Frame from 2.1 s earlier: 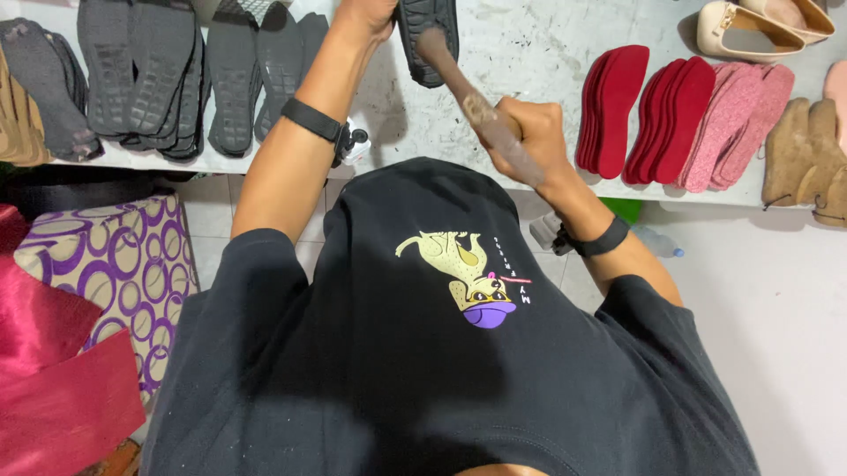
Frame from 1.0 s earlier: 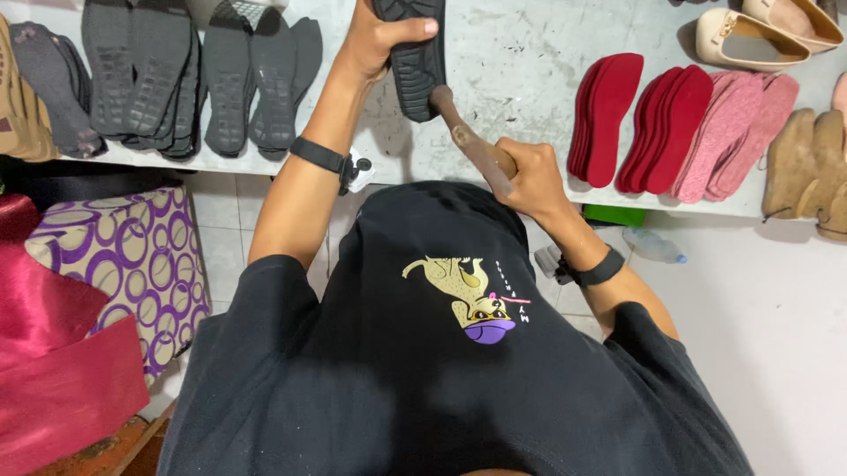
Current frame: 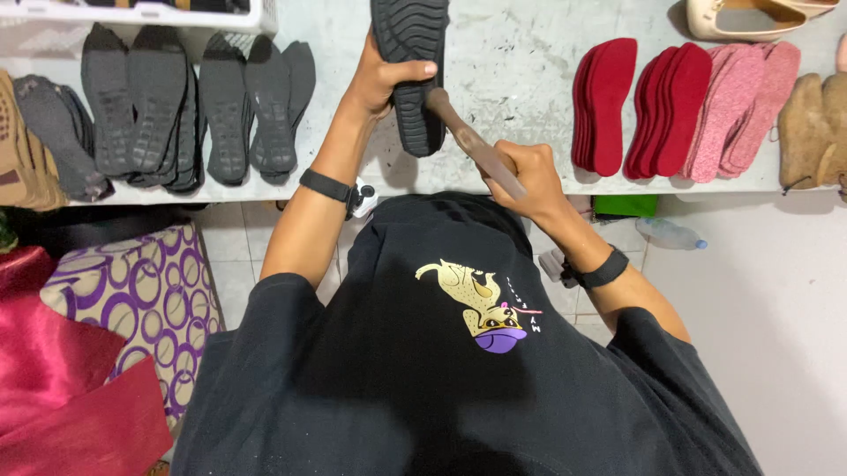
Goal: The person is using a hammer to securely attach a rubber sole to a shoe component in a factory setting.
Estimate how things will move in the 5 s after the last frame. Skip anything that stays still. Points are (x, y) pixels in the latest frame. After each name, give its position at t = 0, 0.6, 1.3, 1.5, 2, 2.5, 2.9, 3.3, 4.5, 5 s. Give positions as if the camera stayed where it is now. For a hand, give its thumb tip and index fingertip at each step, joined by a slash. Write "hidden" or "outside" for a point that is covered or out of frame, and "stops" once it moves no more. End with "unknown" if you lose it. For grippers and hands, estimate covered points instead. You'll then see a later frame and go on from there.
black shoe with ribbed rubber sole: (414, 63) (423, 57) (429, 61) (430, 64) (438, 62) (445, 69) (439, 73) (442, 73) (434, 87) (433, 91)
wooden-handled hammer: (476, 145) (520, 84) (567, 0) (561, 3) (541, 15) (480, 71) (476, 89) (477, 94) (522, 44) (541, 51)
left hand: (430, 66)/(423, 11) (439, 70)/(444, 23) (436, 82)/(449, 35) (437, 86)/(453, 36) (448, 84)/(458, 7) (450, 94)/(463, 13) (445, 100)/(464, 20) (447, 99)/(463, 19) (436, 113)/(457, 42) (436, 110)/(454, 48)
right hand: (486, 169)/(494, 160) (502, 116)/(517, 109) (521, 43)/(541, 59) (516, 44)/(536, 58) (513, 47)/(534, 30) (487, 99)/(503, 100) (487, 121)/(504, 127) (483, 125)/(496, 127) (504, 91)/(518, 68) (514, 87)/(533, 84)

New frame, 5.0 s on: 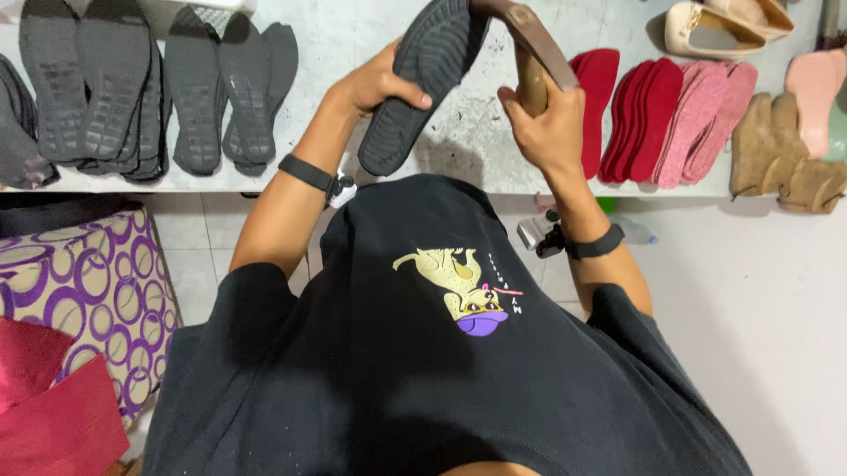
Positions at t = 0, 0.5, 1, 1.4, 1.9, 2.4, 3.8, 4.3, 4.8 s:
black shoe with ribbed rubber sole: (420, 82) (418, 66) (414, 63) (411, 68) (420, 54) (424, 60) (423, 72) (423, 73) (431, 59)
wooden-handled hammer: (531, 48) (531, 77) (551, 42) (561, 32) (515, 59) (489, 83) (459, 80) (499, 29) (497, 30)
left hand: (423, 102)/(442, 40) (422, 79)/(438, 41) (414, 71)/(438, 46) (409, 78)/(431, 54) (432, 58)/(436, 10) (434, 71)/(436, 9) (431, 91)/(439, 26) (427, 93)/(437, 16) (441, 78)/(439, 9)
right hand: (504, 83)/(522, 80) (492, 118)/(507, 122) (510, 90)/(526, 105) (516, 64)/(529, 80) (499, 99)/(514, 85) (492, 117)/(502, 117) (465, 118)/(472, 111) (476, 73)/(494, 69) (492, 76)/(505, 65)

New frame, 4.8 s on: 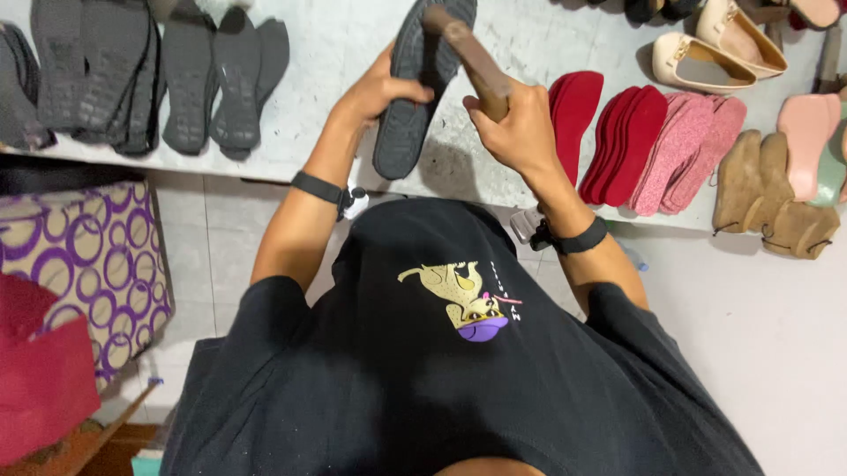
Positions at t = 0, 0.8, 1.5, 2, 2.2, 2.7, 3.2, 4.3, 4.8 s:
black shoe with ribbed rubber sole: (418, 79) (379, 83) (360, 89) (378, 86) (388, 81) (395, 70) (383, 58) (388, 51) (391, 68)
wooden-handled hammer: (475, 58) (466, 75) (434, 113) (424, 135) (411, 149) (412, 152) (396, 190) (425, 169) (411, 163)
left hand: (425, 98)/(429, 34) (388, 95)/(404, 42) (378, 65)/(384, 54) (393, 60)/(392, 53) (401, 68)/(400, 48) (408, 64)/(400, 10) (397, 48)/(397, 11) (397, 50)/outside (406, 79)/outside
right hand: (469, 101)/(482, 91) (445, 102)/(461, 96) (431, 149)/(446, 144) (428, 167)/(442, 172) (429, 172)/(439, 170) (432, 177)/(446, 177) (431, 204)/(436, 195) (431, 183)/(450, 182) (424, 187)/(446, 186)

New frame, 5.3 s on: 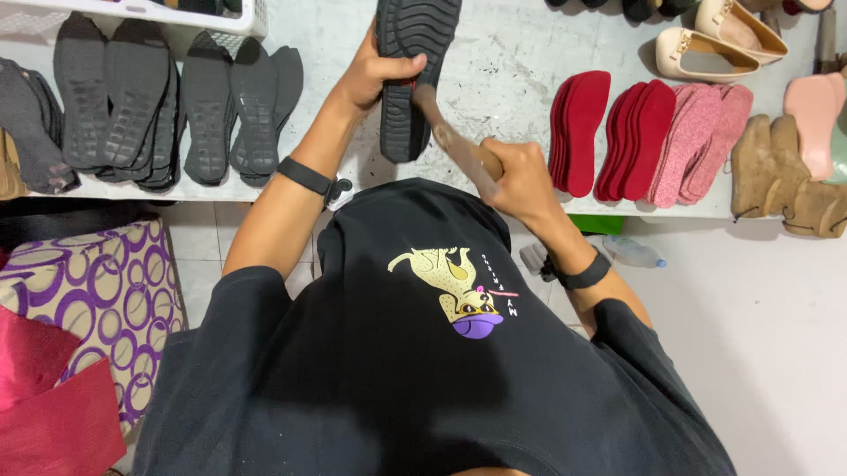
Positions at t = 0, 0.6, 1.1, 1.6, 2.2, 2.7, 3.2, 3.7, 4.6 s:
black shoe with ribbed rubber sole: (412, 69) (415, 71) (413, 83) (427, 89) (448, 88) (460, 82) (467, 82) (461, 76) (438, 78)
wooden-handled hammer: (458, 145) (505, 91) (551, 44) (556, 32) (530, 36) (509, 63) (518, 75) (559, 34) (534, 62)
left hand: (419, 62)/(420, 8) (408, 84)/(428, 58) (410, 91)/(432, 64) (421, 94)/(439, 66) (450, 99)/(456, 50) (465, 92)/(466, 42) (467, 92)/(473, 57) (466, 92)/(472, 30) (444, 74)/(443, 18)
right hand: (473, 167)/(489, 167) (490, 121)/(504, 114) (505, 84)/(524, 98) (533, 58)/(547, 50) (527, 71)/(538, 66) (523, 100)/(528, 96) (532, 108)/(543, 104) (551, 78)/(558, 60) (517, 102)/(532, 92)

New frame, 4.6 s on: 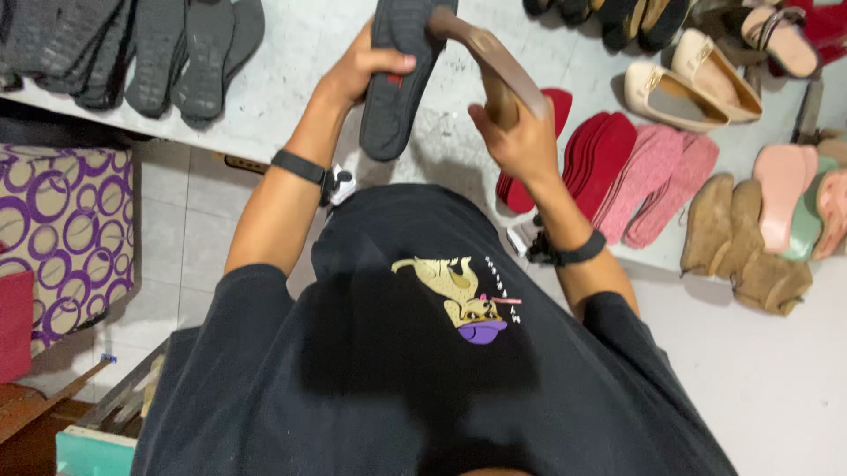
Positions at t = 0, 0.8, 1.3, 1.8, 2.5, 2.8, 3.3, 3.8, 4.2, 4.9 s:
black shoe with ribbed rubber sole: (401, 66) (367, 50) (373, 19) (371, 18) (368, 34) (374, 43) (366, 36) (354, 33) (368, 36) (370, 43)
wooden-handled hammer: (492, 66) (420, 108) (399, 99) (387, 140) (381, 113) (384, 118) (386, 155) (393, 129) (382, 116) (416, 102)
left hand: (406, 63)/(415, 5) (374, 20)/outside outside outside (379, 11)/outside (382, 18)/outside outside (360, 2)/outside (383, 30)/outside (373, 35)/outside
right hand: (471, 104)/(487, 97) (405, 135)/(415, 123) (401, 144)/(409, 137) (393, 165)/(400, 164) (390, 150)/(396, 151) (390, 151)/(394, 150) (403, 177)/(414, 175) (395, 164)/(408, 167) (390, 148)/(396, 152) (408, 133)/(421, 130)

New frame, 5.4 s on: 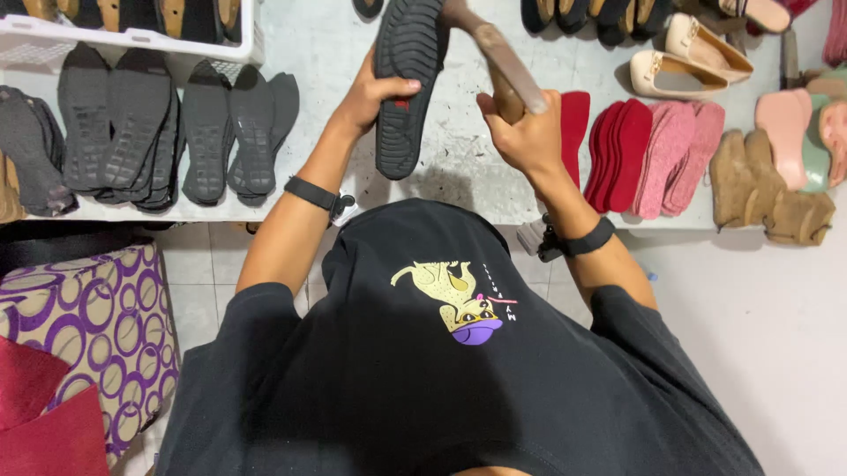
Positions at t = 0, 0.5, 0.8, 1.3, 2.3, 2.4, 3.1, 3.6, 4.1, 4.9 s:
black shoe with ribbed rubber sole: (405, 82) (410, 88) (417, 84) (412, 84) (418, 109) (422, 109) (386, 100) (364, 112) (349, 100) (356, 101)
wooden-handled hammer: (499, 61) (471, 33) (459, 64) (430, 93) (514, 44) (524, 47) (447, 90) (448, 79) (412, 92) (435, 101)
left hand: (415, 87)/(416, 39) (418, 96)/(407, 32) (429, 96)/(413, 32) (417, 97)/(414, 33) (423, 116)/(424, 58) (428, 116)/(427, 60) (393, 99)/(400, 52) (373, 100)/(382, 60) (360, 90)/(368, 50) (362, 81)/(370, 52)
right hand: (479, 104)/(493, 101) (455, 75)/(474, 81) (450, 104)/(461, 90) (435, 135)/(441, 119) (489, 77)/(508, 76) (490, 80)/(508, 74) (449, 136)/(457, 126) (426, 85)/(448, 66) (401, 131)/(414, 111) (406, 131)/(427, 128)

